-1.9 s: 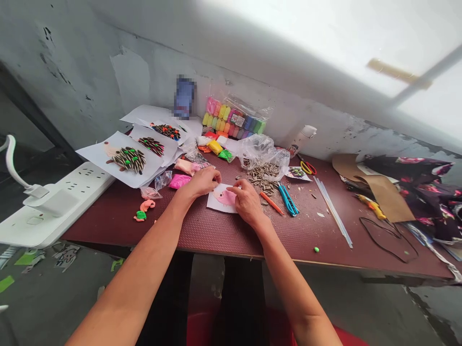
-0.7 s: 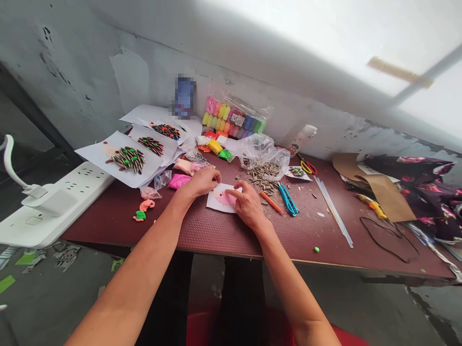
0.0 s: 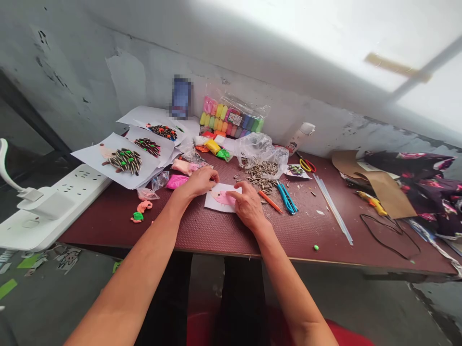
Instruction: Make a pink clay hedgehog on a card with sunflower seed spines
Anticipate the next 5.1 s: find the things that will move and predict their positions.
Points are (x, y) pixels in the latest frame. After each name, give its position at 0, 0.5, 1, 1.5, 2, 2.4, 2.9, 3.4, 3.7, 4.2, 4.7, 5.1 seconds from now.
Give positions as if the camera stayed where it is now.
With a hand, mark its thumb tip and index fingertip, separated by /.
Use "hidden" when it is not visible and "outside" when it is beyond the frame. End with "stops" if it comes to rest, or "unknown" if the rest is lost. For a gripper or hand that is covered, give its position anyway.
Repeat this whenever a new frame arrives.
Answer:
striped sunflower seed: hidden hidden hidden hidden hidden hidden hidden (241, 179) (241, 181) (223, 186) stops
right hand: (236, 195)/(224, 193) (235, 195)/(225, 194) (232, 199)/(221, 199) (246, 187)/(241, 186) (236, 176)/(233, 176) (240, 177)/(237, 176) (243, 179)/(242, 179) (242, 178)/(242, 181) (244, 180)/(242, 182) (225, 186)/(223, 187) (225, 188)/(220, 189) (225, 189)/(220, 190)

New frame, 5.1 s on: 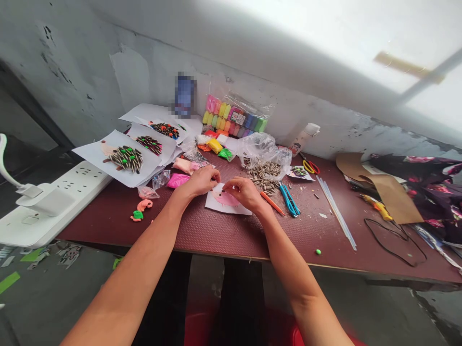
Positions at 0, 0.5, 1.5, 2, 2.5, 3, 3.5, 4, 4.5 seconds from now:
striped sunflower seed: hidden hidden (241, 182) (235, 182) (227, 191) stops
right hand: (227, 189)/(222, 190) (228, 190)/(221, 192) (243, 181)/(240, 182) (240, 182)/(235, 182) (229, 191)/(224, 192) (226, 192)/(222, 192) (227, 192)/(222, 194) (228, 192)/(222, 195) (232, 189)/(222, 187)

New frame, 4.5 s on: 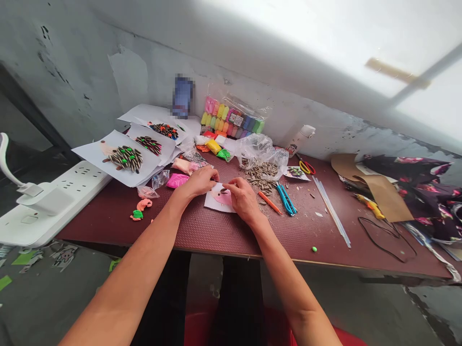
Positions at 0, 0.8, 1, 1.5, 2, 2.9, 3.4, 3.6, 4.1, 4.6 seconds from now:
striped sunflower seed: hidden hidden hidden hidden hidden hidden (247, 180) (246, 181) (238, 183) (225, 188)
right hand: (231, 188)/(221, 186) (226, 191)/(222, 191) (223, 191)/(217, 190) (221, 191)/(215, 192) (259, 181)/(251, 179) (251, 182)/(247, 183) (250, 183)/(245, 181) (246, 183)/(242, 183) (243, 185)/(240, 186) (227, 187)/(224, 189)

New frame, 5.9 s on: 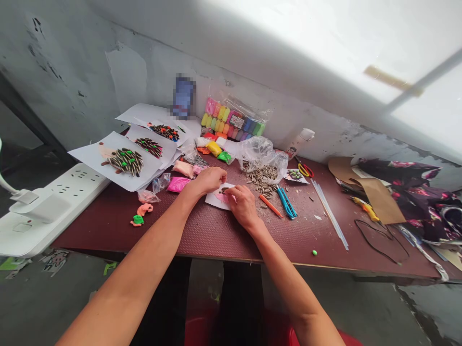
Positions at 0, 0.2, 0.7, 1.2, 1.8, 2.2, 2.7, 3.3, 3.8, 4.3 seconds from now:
striped sunflower seed: hidden hidden hidden (248, 179) (246, 177) (235, 189) (225, 191) stops
right hand: (228, 193)/(222, 195) (227, 193)/(222, 195) (250, 186)/(246, 188) (251, 183)/(247, 182) (250, 183)/(245, 178) (238, 188)/(235, 189) (227, 192)/(223, 193) stops

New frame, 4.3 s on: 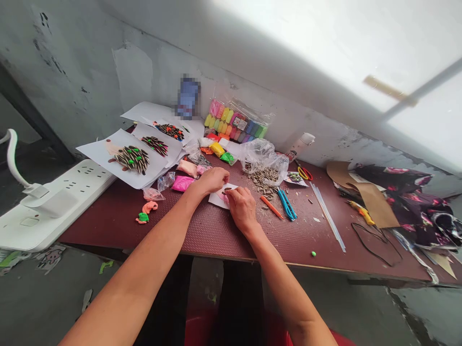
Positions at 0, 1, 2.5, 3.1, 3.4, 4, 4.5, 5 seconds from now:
striped sunflower seed: hidden hidden (259, 182) (239, 190) (232, 191) (225, 193) stops
right hand: (227, 193)/(223, 193) (234, 194)/(232, 194) (261, 185)/(258, 185) (241, 189)/(242, 191) (234, 193)/(229, 192) (229, 192)/(222, 194) (225, 193)/(221, 193) (225, 194)/(220, 194)

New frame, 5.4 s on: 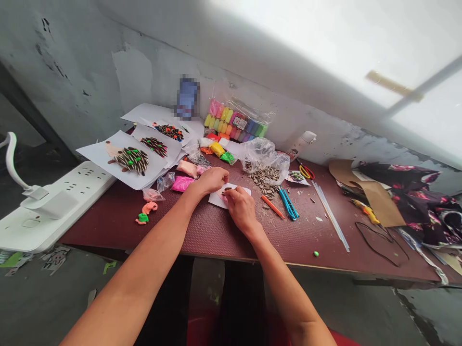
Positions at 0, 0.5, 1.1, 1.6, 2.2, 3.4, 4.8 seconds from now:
striped sunflower seed: hidden hidden hidden (262, 199) (252, 202) (223, 194) (222, 195)
right hand: (226, 194)/(221, 194) (235, 195)/(231, 196) (266, 201)/(261, 200) (268, 208)/(262, 206) (254, 198)/(254, 200) (225, 194)/(221, 196) (224, 195)/(221, 195)

